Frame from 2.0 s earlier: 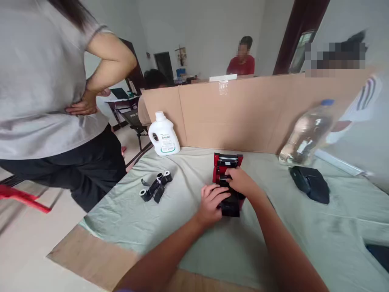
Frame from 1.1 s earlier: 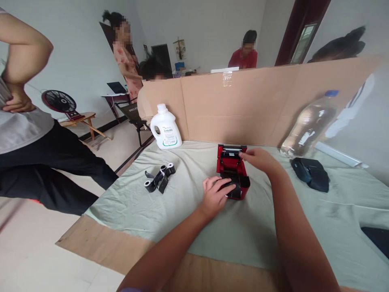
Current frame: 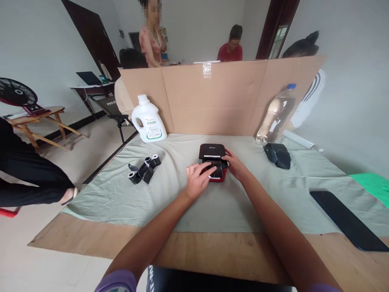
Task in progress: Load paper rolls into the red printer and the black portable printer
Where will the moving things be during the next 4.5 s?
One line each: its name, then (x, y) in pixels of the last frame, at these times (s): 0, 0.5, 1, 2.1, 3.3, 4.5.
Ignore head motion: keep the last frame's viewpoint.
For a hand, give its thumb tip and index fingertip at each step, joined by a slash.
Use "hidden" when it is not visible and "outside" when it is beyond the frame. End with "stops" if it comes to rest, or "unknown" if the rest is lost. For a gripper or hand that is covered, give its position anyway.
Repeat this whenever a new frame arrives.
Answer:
red printer with black lid: (213, 162) (213, 162) (212, 163) (188, 142) (152, 144) (152, 143)
black portable printer: (278, 155) (278, 155) (278, 155) (278, 155) (278, 155) (246, 157)
left hand: (206, 173)/(214, 167) (203, 167)/(201, 155) (203, 167)/(203, 155) (173, 144)/(174, 135) (137, 142)/(137, 139) (219, 210)/(222, 192)
right hand: (222, 157)/(221, 147) (222, 158)/(221, 149) (225, 154)/(221, 148) (187, 156)/(190, 139) unknown

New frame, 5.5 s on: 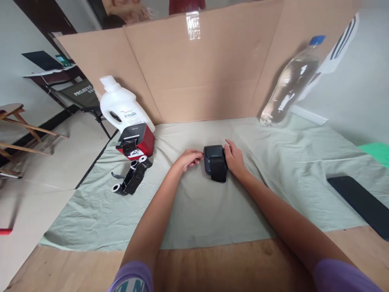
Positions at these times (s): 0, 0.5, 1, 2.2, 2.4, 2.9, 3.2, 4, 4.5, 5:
black paper roll: hidden hidden hidden (217, 151) (216, 150) (202, 147) (183, 158) (138, 184) (154, 178) (156, 178)
left hand: (204, 156)/(204, 155) (204, 159)/(203, 158) (205, 160)/(206, 151) (212, 155)/(215, 153) (211, 157)/(214, 155) (199, 146)/(197, 149) (183, 153)/(180, 163) (143, 184)/(140, 181) (150, 173)/(144, 164) (146, 161)/(146, 157)

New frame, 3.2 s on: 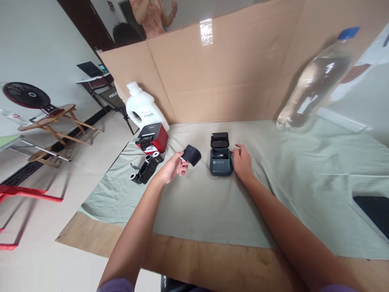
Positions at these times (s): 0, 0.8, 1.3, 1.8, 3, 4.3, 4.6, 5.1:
black paper roll: (187, 157) (149, 175) (163, 172) stops
black paper roll: (148, 160) (148, 160) (148, 160) (151, 158) (217, 154) (219, 160) stops
left hand: (188, 152)/(185, 162) (152, 176)/(150, 173) (159, 167)/(155, 159) (157, 157)/(158, 153) (212, 168)/(206, 157) (218, 170)/(217, 170) stops
right hand: (236, 148)/(234, 144) (234, 149)/(232, 146) (235, 148)/(232, 146) (234, 148)/(232, 146) (223, 149)/(218, 145) (226, 146)/(226, 135) (224, 154)/(227, 133) (223, 152)/(225, 136)

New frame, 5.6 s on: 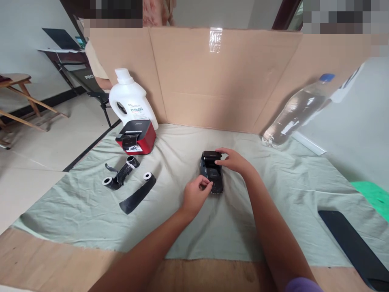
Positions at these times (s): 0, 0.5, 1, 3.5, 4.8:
red printer with black lid: (137, 137) (137, 137) (137, 137) (137, 137) (174, 134)
black portable printer: (211, 170) (211, 172) (211, 172) (283, 158) (283, 158)
left hand: (211, 182)/(209, 187) (209, 181)/(207, 185) (208, 179)/(205, 183) (264, 151)/(259, 145) (158, 142)/(163, 135)
right hand: (216, 161)/(214, 152) (216, 163)/(212, 155) (215, 165)/(213, 156) (315, 144)/(307, 139) (171, 149)/(180, 126)

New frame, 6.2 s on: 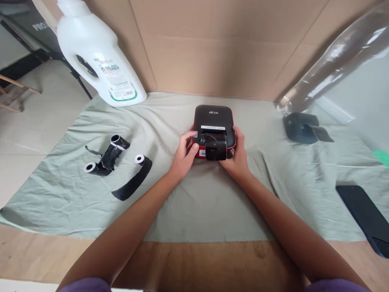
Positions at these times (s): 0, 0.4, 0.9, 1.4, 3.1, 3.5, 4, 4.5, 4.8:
black paper roll: hidden hidden (214, 136) (215, 132) (135, 128) (131, 126) stops
black paper roll: (119, 144) (119, 144) (119, 144) (119, 144) (119, 144) (119, 144) (118, 136) (167, 124) (207, 115)
left hand: (197, 143)/(197, 133) (196, 143)/(197, 136) (195, 145)/(198, 132) (195, 146)/(198, 130) (166, 118)/(178, 95) (176, 127)/(180, 107) (117, 103)/(127, 90) (152, 115)/(162, 115) (196, 139)/(199, 128)
right hand: (214, 153)/(233, 125) (216, 155)/(236, 123) (228, 120)/(218, 120) (214, 131)/(210, 129) (126, 130)/(127, 127) (125, 130)/(121, 123) (117, 141)/(113, 136) (160, 123)/(159, 116) (209, 104)/(201, 101)

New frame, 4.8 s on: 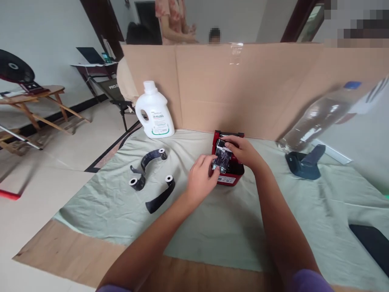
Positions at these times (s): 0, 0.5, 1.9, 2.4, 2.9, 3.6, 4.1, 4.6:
black paper roll: (223, 151) (224, 159) (225, 153) (224, 158) (226, 157) hidden hidden hidden
left hand: (216, 167)/(218, 159) (224, 174)/(227, 170) (210, 149)/(208, 149) (217, 157)/(214, 151) (228, 170)/(231, 165) (226, 167)/(229, 169) (212, 158)/(212, 153) (222, 161)/(227, 161)
right hand: (225, 145)/(219, 142) (227, 153)/(219, 154) (230, 154)/(224, 151) (228, 154)/(220, 147) (227, 153)/(224, 156) (241, 157)/(242, 146) (240, 161)/(239, 149) (240, 159)/(239, 150)

